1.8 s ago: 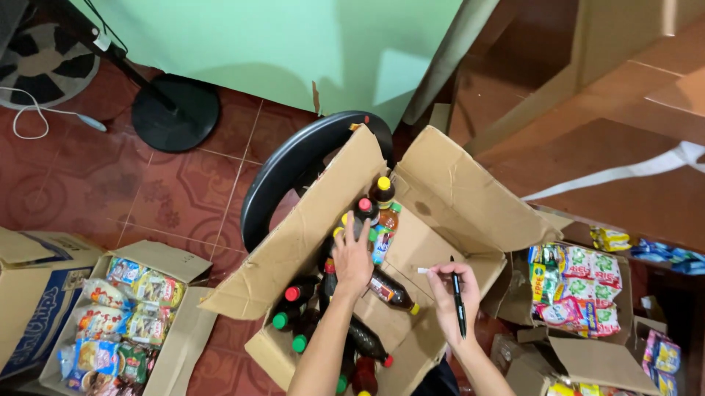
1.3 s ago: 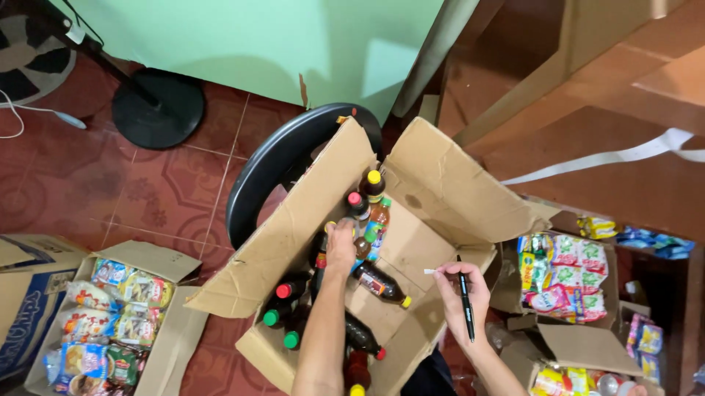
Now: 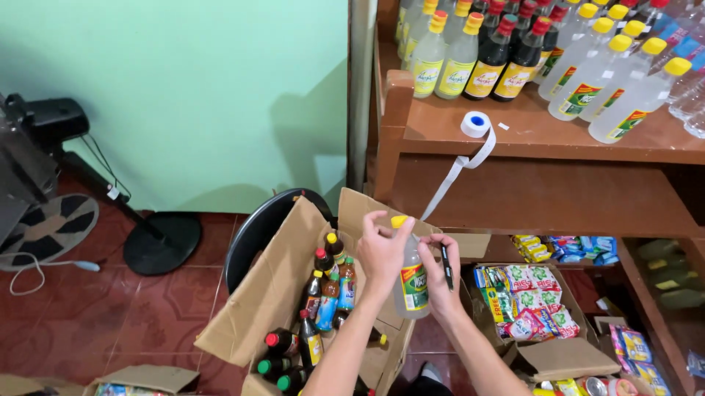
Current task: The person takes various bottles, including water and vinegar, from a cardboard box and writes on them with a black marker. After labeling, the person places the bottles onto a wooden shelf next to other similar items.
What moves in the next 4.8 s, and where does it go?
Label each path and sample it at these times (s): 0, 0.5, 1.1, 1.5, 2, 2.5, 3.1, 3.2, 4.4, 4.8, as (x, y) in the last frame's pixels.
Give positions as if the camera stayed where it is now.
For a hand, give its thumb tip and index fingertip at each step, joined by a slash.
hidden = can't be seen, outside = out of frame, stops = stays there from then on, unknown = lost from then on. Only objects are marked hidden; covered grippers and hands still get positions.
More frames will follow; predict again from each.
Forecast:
clear vinegar bottle with yellow cap: (410, 271) (421, 286) (419, 278) (420, 275) (422, 275) (429, 278) (460, 286) (460, 286) (460, 281) (456, 280)
black marker: (446, 266) (463, 263) (500, 284) (484, 282) (470, 288) (493, 298) (531, 315) (533, 315) (536, 326) (530, 326)
small white price sticker: (423, 236) (447, 227) (449, 248) (430, 260) (428, 262) (423, 254) (461, 273) stops
left hand: (411, 222)/(390, 217) (396, 255)/(414, 248) (397, 246)/(417, 249) (412, 249)/(418, 244) (424, 256)/(415, 241) (406, 246)/(427, 242) (450, 259)/(462, 247) (451, 260)/(461, 245) stops
right hand: (423, 247)/(431, 238) (444, 236)/(461, 229) (465, 250)/(474, 244) (439, 259)/(451, 250) (430, 260)/(448, 250) (468, 255)/(467, 251) (490, 272)/(500, 275) (496, 271)/(504, 279) (508, 268)/(502, 295) (500, 267)/(500, 295)

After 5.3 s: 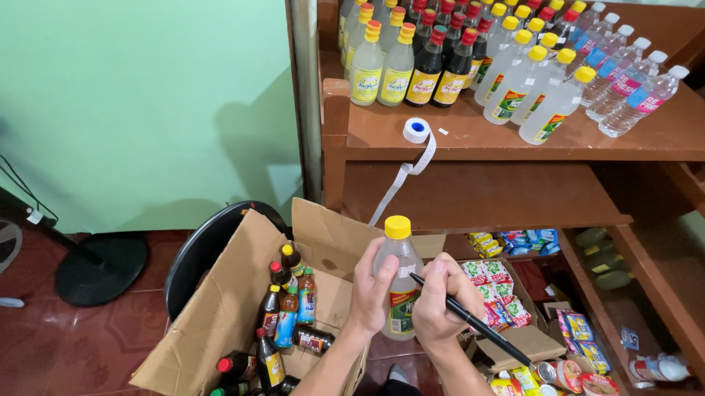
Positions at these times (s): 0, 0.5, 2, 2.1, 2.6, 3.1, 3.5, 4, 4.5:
clear vinegar bottle with yellow cap: (398, 280) (399, 280) (440, 263) (456, 250) (535, 172) (537, 121) (527, 111) (531, 109) (511, 122)
clear vinegar bottle with yellow cap: (555, 108) (555, 108) (555, 108) (555, 108) (555, 108) (555, 108) (542, 116) (542, 117) (530, 127)
black marker: (470, 319) (471, 319) (517, 291) (519, 278) (546, 222) (551, 175) (547, 155) (547, 159) (552, 140)
small white price sticker: (407, 271) (407, 270) (445, 254) (461, 242) (543, 170) (543, 119) (534, 111) (537, 108) (515, 121)
left hand: (392, 258)/(400, 242) (394, 258)/(402, 243) (427, 243)/(434, 229) (441, 231)/(447, 220) (524, 163)/(521, 151) (522, 141)/(510, 118) (513, 127)/(498, 104) (514, 125)/(496, 102) (477, 104)/(466, 100)
right hand: (441, 262)/(439, 291) (440, 265)/(443, 294) (502, 256)/(480, 252) (501, 238)/(491, 239) (501, 210)/(533, 191) (517, 157)/(542, 146) (520, 143)/(546, 130) (520, 146)/(542, 134) (547, 113)/(527, 115)

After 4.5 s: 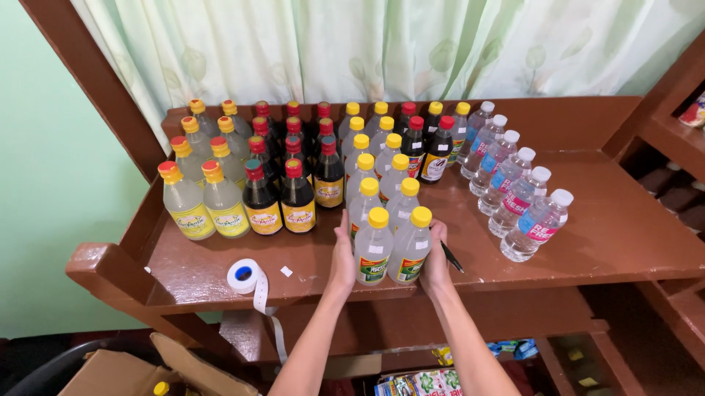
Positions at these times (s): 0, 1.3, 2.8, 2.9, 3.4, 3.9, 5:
clear vinegar bottle with yellow cap: (373, 250) (375, 242) (334, 262) stops
clear vinegar bottle with yellow cap: (410, 249) (413, 242) (372, 263) stops
black marker: (452, 257) (449, 266) (318, 371) (312, 376) (321, 356) (289, 386) (313, 388)
small white price sticker: (376, 250) (378, 245) (326, 268) stops
left hand: (336, 225)/(344, 209) (391, 256)/(350, 217) (272, 369)/outside (269, 368)/outside (267, 338)/(291, 336) (260, 333)/(267, 332) (265, 372)/(282, 362)
right hand: (440, 225)/(423, 223) (445, 236)/(430, 235) (278, 372)/(285, 365) (267, 381)/(278, 370) (279, 359)/(286, 348) (279, 357)/(273, 351) (279, 370)/(297, 356)

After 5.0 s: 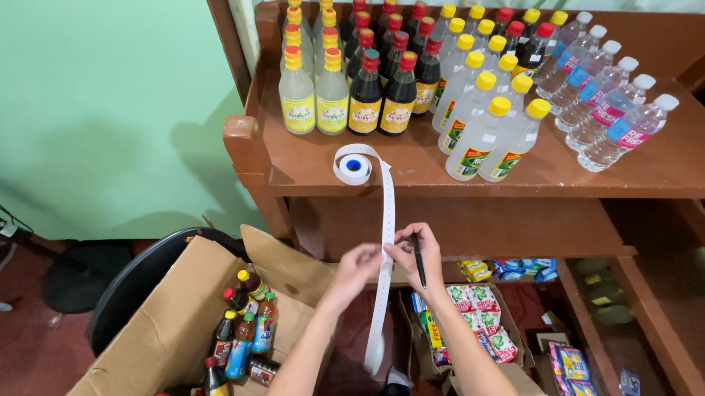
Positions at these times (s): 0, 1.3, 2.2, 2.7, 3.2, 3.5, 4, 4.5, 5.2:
black marker: (419, 260) (426, 282) (379, 306) (334, 347) outside outside outside outside outside
white label roll with trailing strip: (354, 168) (358, 166) (365, 163) stops
small white price sticker: hidden hidden hidden (306, 304) (292, 388) outside (254, 385) outside (218, 377)
left hand: (374, 247)/(383, 244) (396, 267)/(392, 258) (349, 277)/(363, 272) (278, 308)/(305, 305) (272, 390)/(299, 375) outside outside outside outside
right hand: (387, 245)/(403, 235) (400, 254)/(408, 251) (366, 271)/(371, 273) (315, 315)/(313, 314) (302, 386)/(318, 382) outside outside outside outside

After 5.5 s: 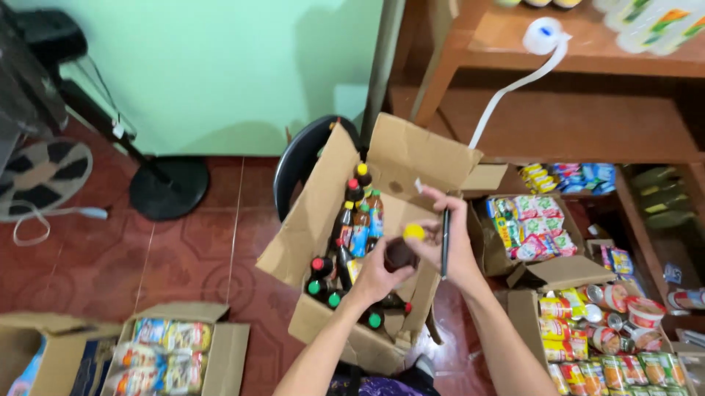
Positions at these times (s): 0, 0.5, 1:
black marker: (445, 242) (485, 259) (478, 266)
brown vinegar bottle with yellow cap: (401, 251) (402, 260) (398, 270)
small white price sticker: (419, 185) (424, 226) (413, 236)
left hand: (417, 274)/(403, 243) (381, 218)/(409, 226) (373, 226)/(396, 222)
right hand: (410, 238)/(437, 208) (436, 227)/(453, 218) (424, 235)/(444, 224)

